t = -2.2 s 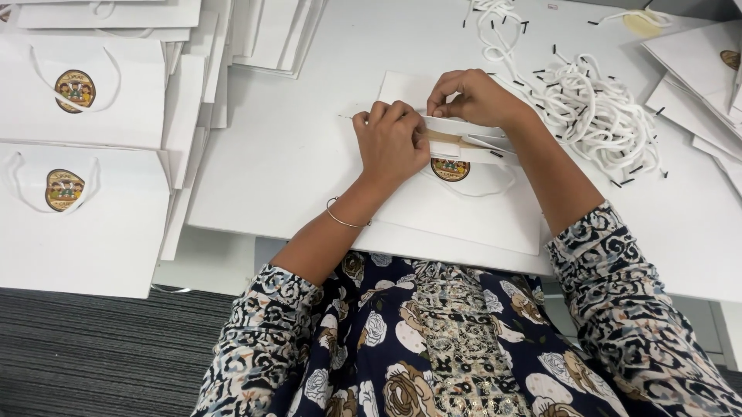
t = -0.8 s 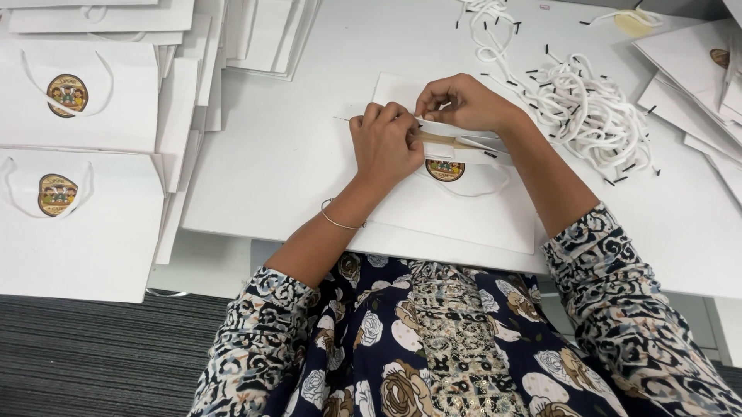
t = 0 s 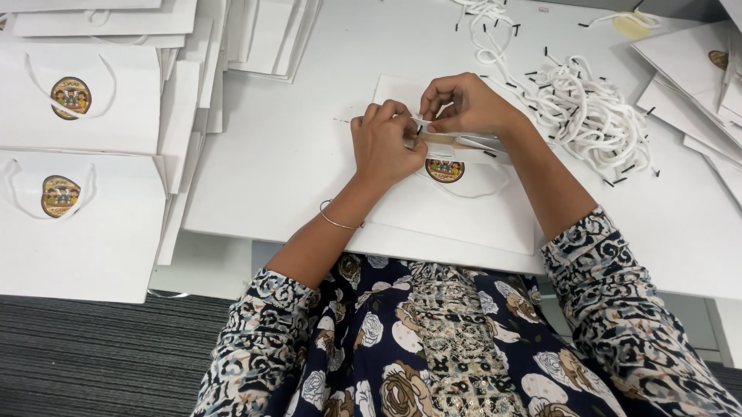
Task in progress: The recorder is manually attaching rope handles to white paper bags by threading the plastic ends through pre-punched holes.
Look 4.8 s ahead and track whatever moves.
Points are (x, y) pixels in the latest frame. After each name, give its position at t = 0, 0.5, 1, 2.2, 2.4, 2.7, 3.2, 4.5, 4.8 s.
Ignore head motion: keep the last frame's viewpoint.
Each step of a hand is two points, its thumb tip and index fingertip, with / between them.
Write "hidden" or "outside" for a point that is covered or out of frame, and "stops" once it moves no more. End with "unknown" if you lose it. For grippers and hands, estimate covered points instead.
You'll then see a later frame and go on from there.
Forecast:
white rope handle with black tips: (427, 118) (427, 115) (425, 116) (448, 51) (431, 96) (427, 92) (445, 100) (502, 124) (506, 121)
left hand: (416, 142)/(413, 138) (416, 131)/(411, 132) (412, 131)/(414, 130) (443, 148)/(457, 132) (442, 147)/(462, 129) (446, 150)/(463, 130) (435, 157)/(459, 140) (451, 164)/(474, 145) (453, 167)/(472, 144)
right hand: (430, 132)/(426, 116) (432, 123)/(430, 111) (421, 109)/(421, 114) (459, 52)/(446, 56) (452, 71)/(463, 72) (439, 105)/(439, 89) (461, 110)/(459, 109) (499, 131)/(490, 122) (504, 128)/(498, 119)

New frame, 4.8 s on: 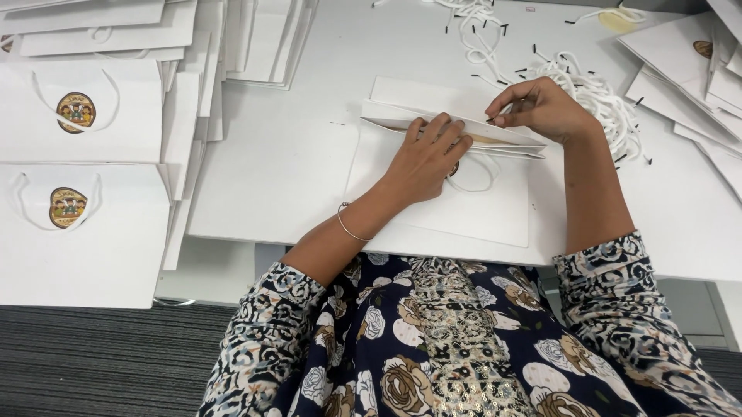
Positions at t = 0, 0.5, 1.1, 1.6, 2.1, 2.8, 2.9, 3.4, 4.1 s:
white paper bag with logo and rope handle: (443, 178) (443, 178) (441, 179) (438, 177) (436, 179) (438, 178) (437, 178) (434, 167) (446, 74)
white rope handle with black tips: (499, 115) (503, 111) (494, 116) (484, 120) (485, 119) (501, 104) (502, 102) (494, 104) hidden
left hand: (449, 162)/(466, 139) (448, 162)/(467, 137) (446, 162)/(465, 136) (441, 164)/(462, 133) (436, 164)/(460, 134) (439, 164)/(460, 133) (438, 165)/(459, 132) (439, 153)/(458, 115) (424, 109)/(360, 70)
right hand: (497, 122)/(490, 112) (501, 124)/(497, 115) (500, 126)/(484, 106) (481, 135)/(477, 124) (482, 123)/(481, 128) (494, 90)/(494, 77) (498, 85)/(503, 70) (489, 120)/(483, 95) (510, 79)/(510, 64)

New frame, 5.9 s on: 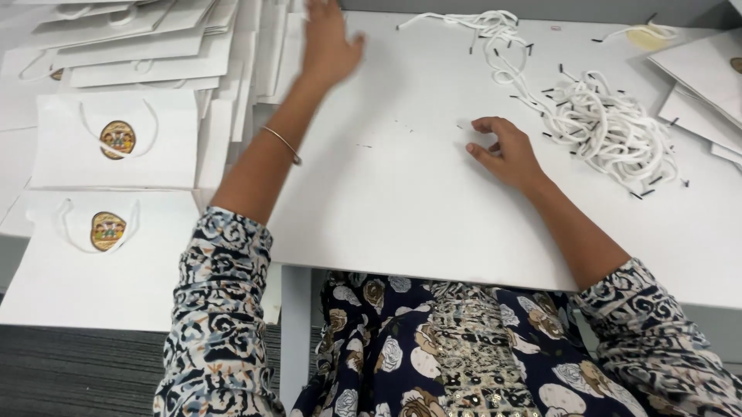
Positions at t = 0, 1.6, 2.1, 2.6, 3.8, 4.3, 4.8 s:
white paper bag with logo and empty punched holes: hidden hidden hidden outside (610, 96) (466, 180) (455, 187)
left hand: (388, 59)/(359, 15) (496, 233)/(508, 196) (499, 231)/(510, 194) (502, 227)/(510, 189) (499, 144)/(471, 96) (406, 144)/(404, 123) (394, 168)/(409, 139)

